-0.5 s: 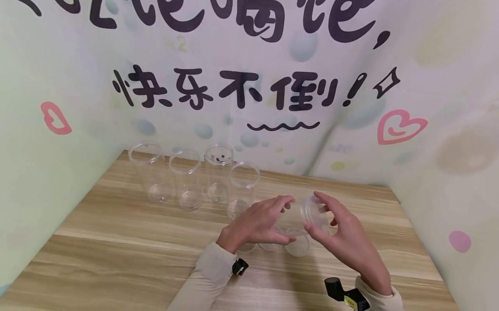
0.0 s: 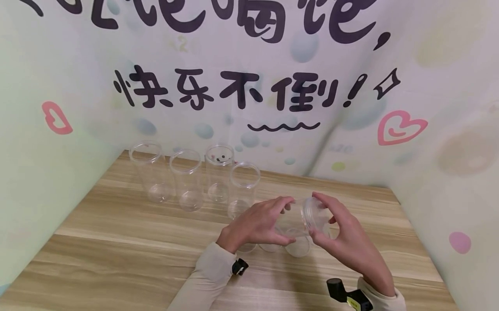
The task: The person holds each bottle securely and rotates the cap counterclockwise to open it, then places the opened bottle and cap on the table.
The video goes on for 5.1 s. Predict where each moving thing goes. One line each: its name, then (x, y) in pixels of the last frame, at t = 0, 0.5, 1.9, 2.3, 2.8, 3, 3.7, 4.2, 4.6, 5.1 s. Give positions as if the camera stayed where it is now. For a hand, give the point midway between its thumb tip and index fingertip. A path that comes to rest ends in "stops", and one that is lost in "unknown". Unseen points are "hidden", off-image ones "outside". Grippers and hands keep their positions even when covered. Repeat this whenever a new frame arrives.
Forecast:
clear plastic bottle: (285, 219) (284, 217) (279, 214) (274, 213) (257, 214) (251, 212) (228, 206) (221, 206) (215, 207) (215, 207)
clear plastic screw cap: (316, 216) (316, 213) (327, 204) (321, 203) (316, 204) (315, 203) (305, 206) (298, 208) (295, 211) (288, 213)
left hand: (293, 221) (292, 220) (285, 216) (278, 215) (260, 216) (254, 215) (231, 210) (223, 207) (217, 204) (216, 204)
right hand: (310, 211) (312, 208) (324, 196) (318, 196) (312, 196) (310, 197) (300, 200) (293, 205) (293, 205) (288, 209)

